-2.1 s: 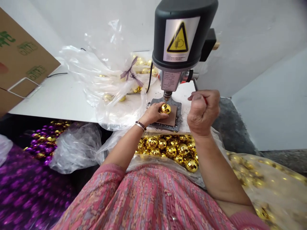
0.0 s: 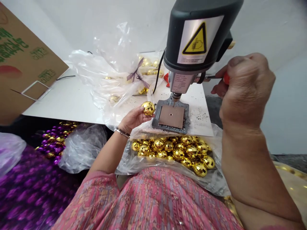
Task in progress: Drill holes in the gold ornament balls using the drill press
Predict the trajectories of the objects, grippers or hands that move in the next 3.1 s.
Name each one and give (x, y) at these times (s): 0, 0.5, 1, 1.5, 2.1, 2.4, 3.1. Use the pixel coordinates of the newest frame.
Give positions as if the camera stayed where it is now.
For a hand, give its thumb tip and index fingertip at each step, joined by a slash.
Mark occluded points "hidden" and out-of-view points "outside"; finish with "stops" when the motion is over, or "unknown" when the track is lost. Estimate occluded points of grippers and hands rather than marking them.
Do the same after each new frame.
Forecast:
drill press lever with red knob: (227, 78) (228, 79) (229, 80) (232, 89) (207, 110) (231, 69) (228, 75)
gold ornament ball: (148, 109) (166, 109) (170, 110) (172, 111) (172, 111) (171, 111) hidden
left hand: (147, 108)/(150, 105) (169, 111)/(166, 108) (173, 115)/(171, 108) (175, 117)/(175, 107) (175, 117)/(173, 106) (175, 118)/(172, 110) (131, 92)/(132, 85)
right hand: (237, 59)/(225, 74) (227, 59)/(224, 76) (224, 58)/(228, 75) (219, 82)/(216, 90) (206, 103)/(199, 104) (245, 49)/(221, 71) (232, 57)/(219, 75)

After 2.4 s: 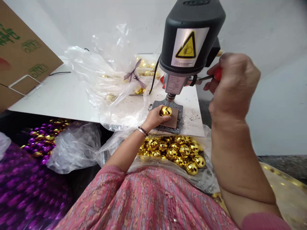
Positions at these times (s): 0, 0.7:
drill press lever with red knob: (219, 75) (215, 80)
left hand: (169, 118)/(167, 111) (127, 92)/(129, 85)
right hand: (229, 58)/(210, 77) (219, 64)/(209, 80)

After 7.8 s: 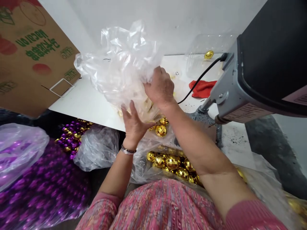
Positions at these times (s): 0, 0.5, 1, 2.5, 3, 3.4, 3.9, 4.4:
clear plastic bag with ribbon: (125, 70) (127, 81) (134, 92) stops
gold ornament ball: hidden (164, 120) (170, 137) (195, 156) (114, 160) hidden hidden hidden
left hand: (154, 121)/(130, 101) (140, 112)/(134, 108) (164, 148)/(163, 135) (201, 166)/(196, 146) (111, 148)/(113, 148) unknown

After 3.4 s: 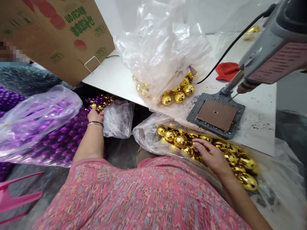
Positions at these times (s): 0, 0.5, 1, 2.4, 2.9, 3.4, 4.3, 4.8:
gold ornament ball: (179, 97) (179, 97) (179, 92) (217, 104) (219, 105) stops
right hand: (193, 142)/(190, 141) (200, 147)/(195, 145) (208, 149)/(201, 147) (214, 149)/(207, 149) (225, 152)/(214, 149) unknown

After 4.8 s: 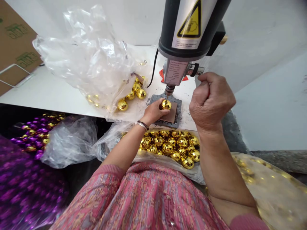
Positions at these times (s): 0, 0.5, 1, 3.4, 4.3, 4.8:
drill press lever with red knob: (207, 91) (200, 102) (231, 57) (242, 35) (207, 96) (217, 79)
gold ornament ball: (166, 105) (166, 106) (165, 126) hidden hidden hidden
gold ornament ball: (122, 105) (122, 105) (122, 105) (165, 105) stops
left hand: (168, 112)/(166, 101) (168, 112)/(166, 102) (167, 133)/(168, 120) (167, 112)/(165, 100) stops
right hand: (202, 82)/(193, 77) (199, 90)/(191, 85) (230, 37)/(215, 41) (232, 14)/(216, 39) (201, 90)/(194, 77) (212, 71)/(197, 69)

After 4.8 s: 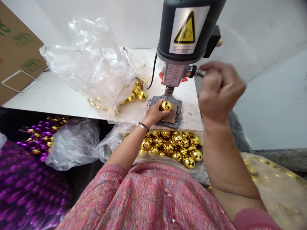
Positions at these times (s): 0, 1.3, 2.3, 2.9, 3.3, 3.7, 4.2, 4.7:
drill press lever with red knob: (215, 80) (223, 67) (230, 44) (219, 76) (206, 95) (205, 98) (227, 65) (224, 70)
gold ornament ball: (142, 96) (143, 99) (163, 104) (166, 106) (166, 106) (166, 106) (156, 134) hidden
left hand: (169, 113)/(166, 102) (146, 99)/(145, 96) (168, 109)/(165, 104) (169, 112)/(167, 105) (169, 112)/(168, 105) (169, 112)/(167, 104) (157, 136)/(160, 125) (119, 86)/(117, 77)
right hand: (209, 73)/(195, 71) (217, 46)/(203, 54) (225, 18)/(213, 45) (208, 68)/(198, 60) (198, 88)/(195, 73) (201, 89)/(194, 76) (222, 49)/(201, 49) (218, 47)/(202, 50)

